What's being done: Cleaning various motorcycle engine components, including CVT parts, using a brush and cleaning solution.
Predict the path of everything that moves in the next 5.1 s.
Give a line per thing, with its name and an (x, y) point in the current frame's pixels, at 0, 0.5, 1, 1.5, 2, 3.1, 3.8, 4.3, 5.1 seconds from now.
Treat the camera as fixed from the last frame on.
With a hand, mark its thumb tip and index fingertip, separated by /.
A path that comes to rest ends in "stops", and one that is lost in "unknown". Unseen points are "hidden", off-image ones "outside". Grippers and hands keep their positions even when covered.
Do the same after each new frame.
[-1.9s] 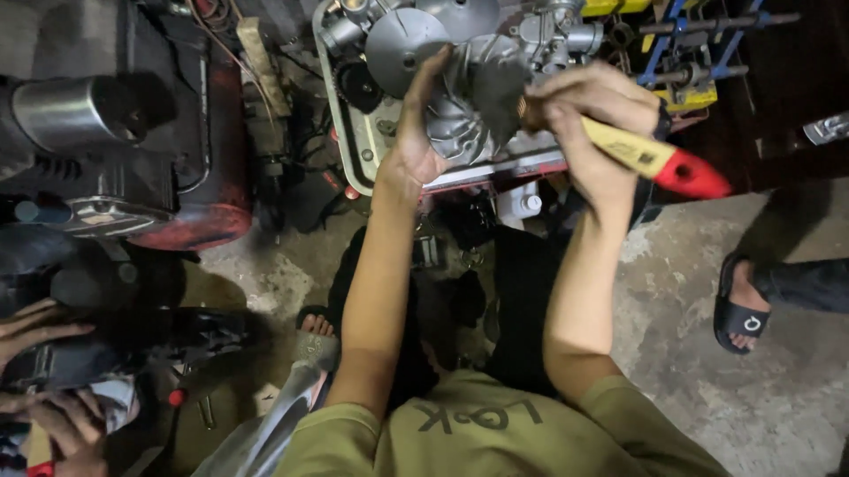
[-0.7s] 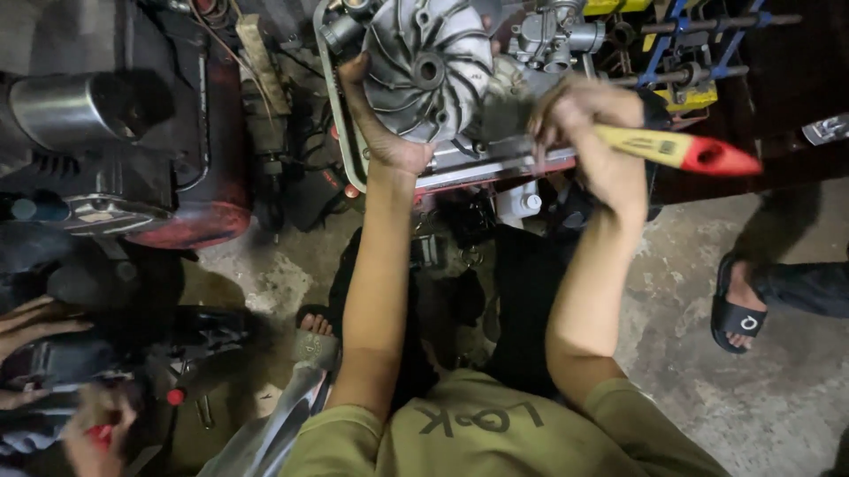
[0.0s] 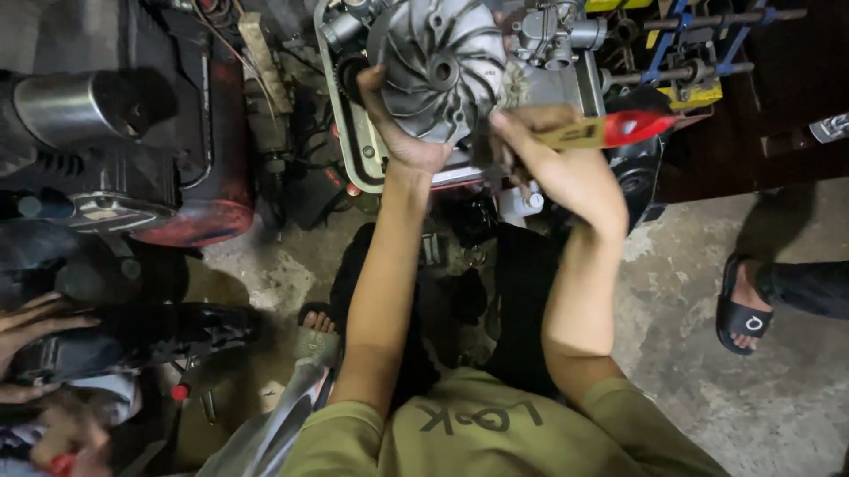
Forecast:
paintbrush with red-tipped wooden handle: (564, 135) (644, 138) (599, 129) (612, 110) (672, 108) (653, 106) (531, 143) (570, 175) (599, 94)
finned gray metal CVT pulley face: (442, 69) (434, 68) (460, 75) (446, 73) (453, 78) (456, 87) (455, 73) (445, 74) (348, 71)
left hand: (376, 66)/(420, 36) (370, 67)/(418, 40) (389, 68)/(437, 51) (383, 64)/(410, 54) (395, 66)/(422, 55) (395, 75)/(407, 79) (399, 69)/(428, 66) (385, 62)/(414, 45) (308, 39)/(334, 29)
right hand: (499, 111)/(507, 156) (554, 92)/(536, 132) (547, 81)/(529, 106) (553, 73)/(545, 116) (623, 41)/(594, 77) (623, 37)/(587, 72) (480, 113)/(483, 155) (486, 163)/(488, 203) (574, 112)/(550, 107)

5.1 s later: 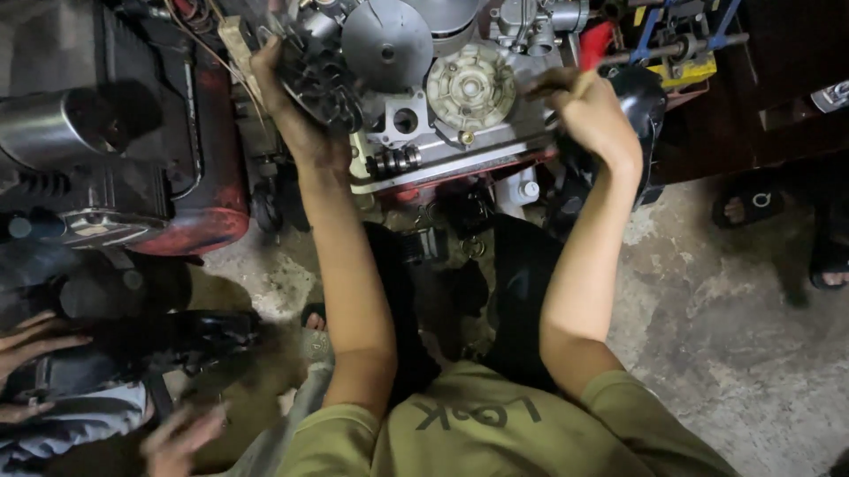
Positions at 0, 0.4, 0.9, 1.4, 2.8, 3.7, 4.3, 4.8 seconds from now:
paintbrush with red-tipped wooden handle: (581, 80) (484, 94) (467, 98) (488, 95) (569, 89) (506, 117) (553, 87) (509, 136)
finned gray metal CVT pulley face: (316, 77) (305, 74) (350, 41) (363, 61) (330, 71) stops
cream plastic cooling fan: (471, 86) (471, 86) (445, 101) (456, 112) (421, 71) (409, 69) (364, 62) (374, 70)
left hand: (270, 48)/(299, 35) (341, 44)/(268, 30) (409, 30)/(310, 17) (418, 55)/(330, 25) (355, 62)/(351, 42) (351, 72)/(408, 35) (305, 84)/(357, 40) (313, 81)/(360, 41)
right hand: (556, 100)/(532, 97) (475, 123)/(476, 92) (456, 142)/(469, 85) (478, 130)/(483, 87) (566, 83)/(550, 46) (466, 76)/(461, 92) (518, 68)/(529, 64) (490, 96)/(479, 106)

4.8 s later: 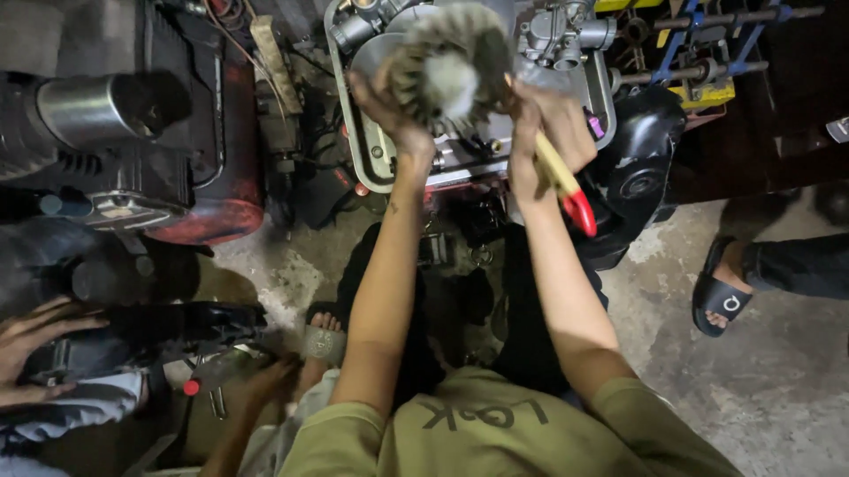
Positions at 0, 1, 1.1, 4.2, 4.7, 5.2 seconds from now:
paintbrush with red-tipped wooden handle: (541, 148) (544, 115) (549, 111) (561, 156) (550, 157) (601, 131)
cream plastic cooling fan: (448, 72) (450, 77) (441, 73) (501, 118) (497, 129) (489, 123)
left hand: (352, 84)/(399, 50) (358, 60)/(413, 42) (352, 61)/(393, 38) (426, 58)/(488, 94) (443, 62)/(473, 122) (434, 58)/(470, 85)
right hand: (527, 109)/(514, 117) (514, 71)/(504, 87) (520, 73)/(515, 85) (575, 120)/(577, 133) (514, 119)/(516, 135) (566, 97)/(565, 111)

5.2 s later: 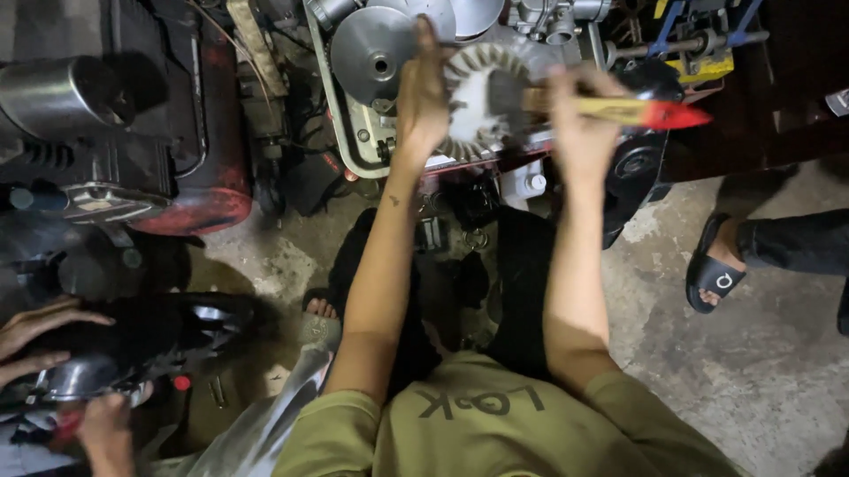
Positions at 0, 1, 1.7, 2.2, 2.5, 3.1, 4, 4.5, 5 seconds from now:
paintbrush with red-tipped wooden handle: (597, 107) (528, 103) (538, 112) (679, 125) (561, 60) (500, 83) (637, 63) (486, 104) (515, 78)
cream plastic cooling fan: (480, 102) (469, 52) (482, 69) (365, 44) (348, 39) (343, 50) (411, 44) (416, 52) (402, 50)
left hand: (419, 32)/(459, 62) (434, 25)/(476, 13) (446, 34)/(483, 28) (331, 21)/outside (307, 33)/(356, 4) (269, 59)/(309, 15) (325, 26)/outside (335, 25)/(370, 4) (337, 29)/(376, 11)
right hand: (561, 72)/(559, 87) (510, 94)/(504, 129) (520, 84)/(526, 71) (681, 98)/(660, 86) (537, 80)/(562, 79) (486, 124)/(501, 98) (576, 59)/(578, 27) (479, 139)/(497, 108) (488, 112)/(496, 98)

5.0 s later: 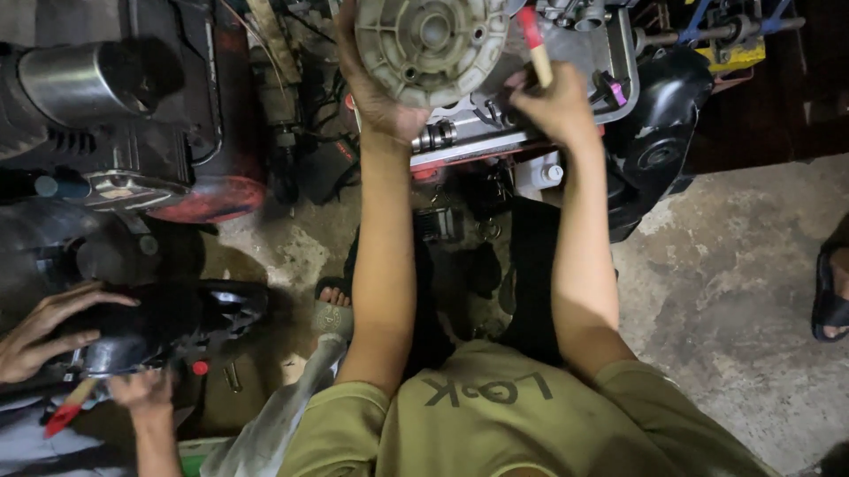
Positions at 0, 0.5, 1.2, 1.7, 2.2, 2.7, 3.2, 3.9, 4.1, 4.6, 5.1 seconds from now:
paintbrush with red-tipped wooden handle: (541, 64) (601, 72) (560, 88) (564, 86) (566, 89) (563, 87) (566, 83) (497, 85) (490, 83) (587, 85) (555, 91)
cream plastic cooling fan: (431, 34) (484, 55) (501, 66) (503, 64) (504, 63) (502, 64) (501, 64) (427, 23) (426, 22) (472, 35) (482, 37)
left hand: (365, 11)/outside (448, 9)/(486, 10) (489, 27)/(514, 27) (490, 26)/(516, 30) (486, 24)/(510, 26) (483, 26)/(507, 26) (482, 27)/(505, 22) (350, 10)/outside (351, 9)/outside (407, 3)/outside (421, 1)/outside
right hand: (511, 99)/(520, 84) (551, 47)/(559, 30) (533, 48)/(537, 34) (535, 48)/(539, 33) (538, 48)/(542, 32) (535, 50)/(537, 35) (535, 48)/(539, 38) (493, 111)/(503, 84) (495, 108)/(513, 92) (560, 45)/(567, 27) (538, 44)/(540, 35)

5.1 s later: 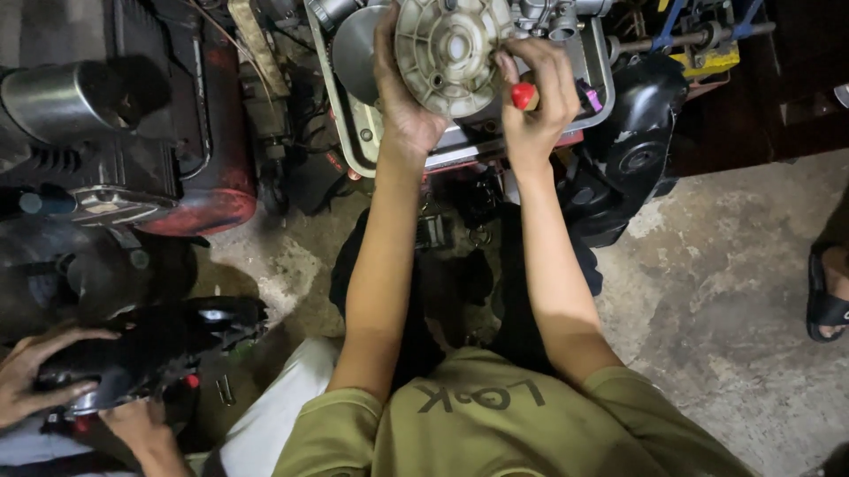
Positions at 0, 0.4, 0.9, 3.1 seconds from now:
paintbrush with red-tipped wooden handle: (525, 98) (513, 103) (553, 78) outside
left hand: (392, 15)/outside (389, 16)/outside (402, 20)/(445, 5) (376, 22)/outside
right hand: (507, 54)/(508, 45) (490, 65)/(489, 51) (540, 58)/(533, 47) (480, 23)/outside

